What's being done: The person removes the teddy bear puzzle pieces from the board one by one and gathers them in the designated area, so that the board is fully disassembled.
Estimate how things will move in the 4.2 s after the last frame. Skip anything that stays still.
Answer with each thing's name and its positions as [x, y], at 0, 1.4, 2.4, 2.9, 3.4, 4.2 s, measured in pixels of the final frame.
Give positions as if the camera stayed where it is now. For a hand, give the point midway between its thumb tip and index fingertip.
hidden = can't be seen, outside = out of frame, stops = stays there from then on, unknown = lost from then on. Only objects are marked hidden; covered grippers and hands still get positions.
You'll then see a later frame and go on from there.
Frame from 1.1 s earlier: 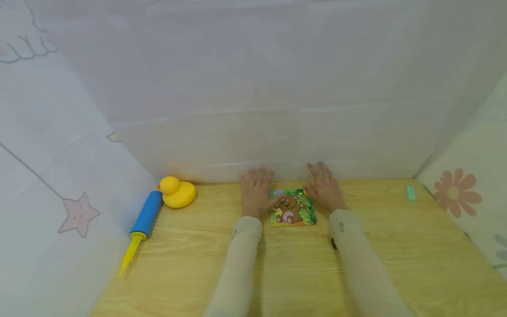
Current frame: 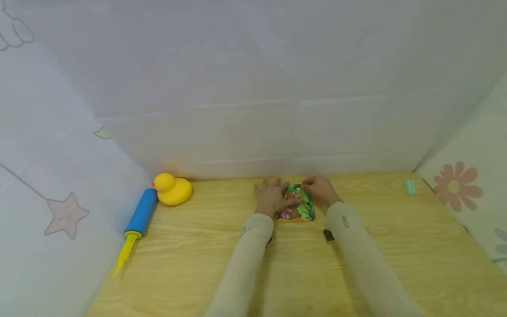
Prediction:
green corner puzzle piece with dark patch: [299, 189] [299, 189] [298, 189] [306, 187] [329, 189] [361, 192]
right hand: [296, 185] [298, 187] [295, 184] [303, 183] [326, 182] [359, 186]

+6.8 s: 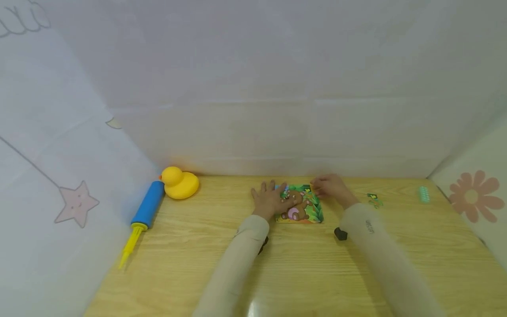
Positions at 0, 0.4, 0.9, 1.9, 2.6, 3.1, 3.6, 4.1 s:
green and brown bear-head puzzle piece: [296, 191] [296, 191] [296, 191] [296, 190] [297, 190] [299, 188] [304, 188] [316, 188]
right hand: [307, 183] [300, 186] [299, 189] [297, 189] [299, 187] [301, 185] [306, 183] [318, 184]

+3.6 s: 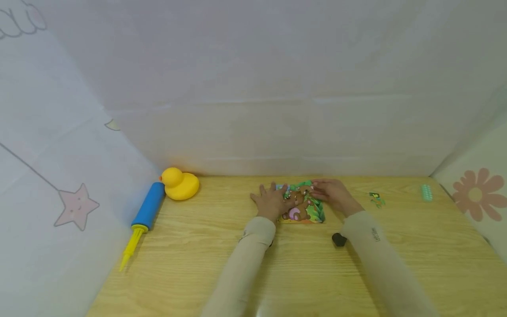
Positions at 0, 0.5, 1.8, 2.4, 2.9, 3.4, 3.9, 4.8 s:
green and brown bear-head puzzle piece: [305, 188] [317, 188] [357, 195] stops
right hand: [307, 183] [319, 183] [359, 190] [364, 189] [363, 189] unknown

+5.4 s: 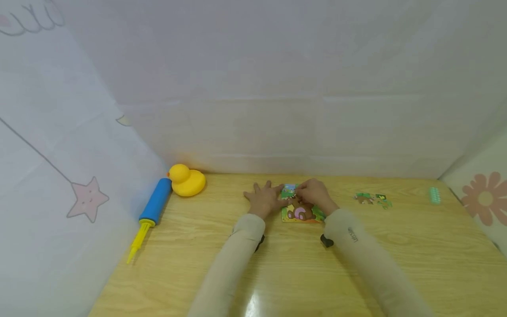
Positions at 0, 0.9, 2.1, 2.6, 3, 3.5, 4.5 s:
blue and green corner puzzle piece: [289, 190] [288, 190] [290, 188] [308, 186] [322, 188] [342, 192] [344, 197]
right hand: [289, 193] [290, 192] [292, 188] [308, 185] [321, 187] [340, 190] [352, 188]

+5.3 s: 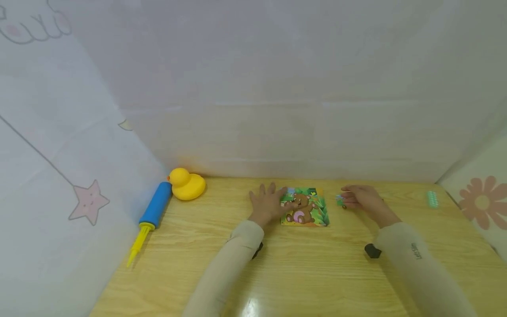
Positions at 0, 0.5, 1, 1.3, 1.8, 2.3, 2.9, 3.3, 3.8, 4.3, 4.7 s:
left hand: [284, 196] [296, 198] [303, 202] stops
right hand: [339, 188] [327, 189] [318, 190] [317, 190] [315, 192] stops

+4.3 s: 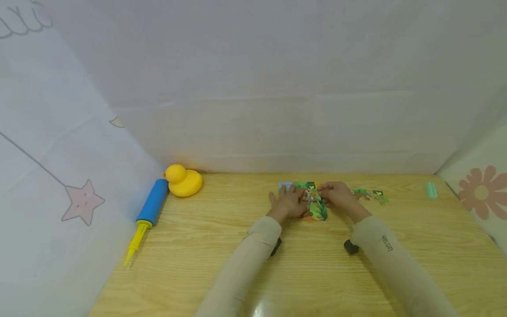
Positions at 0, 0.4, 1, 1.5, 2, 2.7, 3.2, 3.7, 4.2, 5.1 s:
leafy puzzle piece with brown paw: [313, 196] [314, 195] [324, 194] [348, 197] [368, 202] [386, 210] stops
right hand: [312, 191] [312, 190] [324, 187] [347, 189] [364, 197] [382, 204] [390, 202] [393, 198] [368, 189] [317, 187]

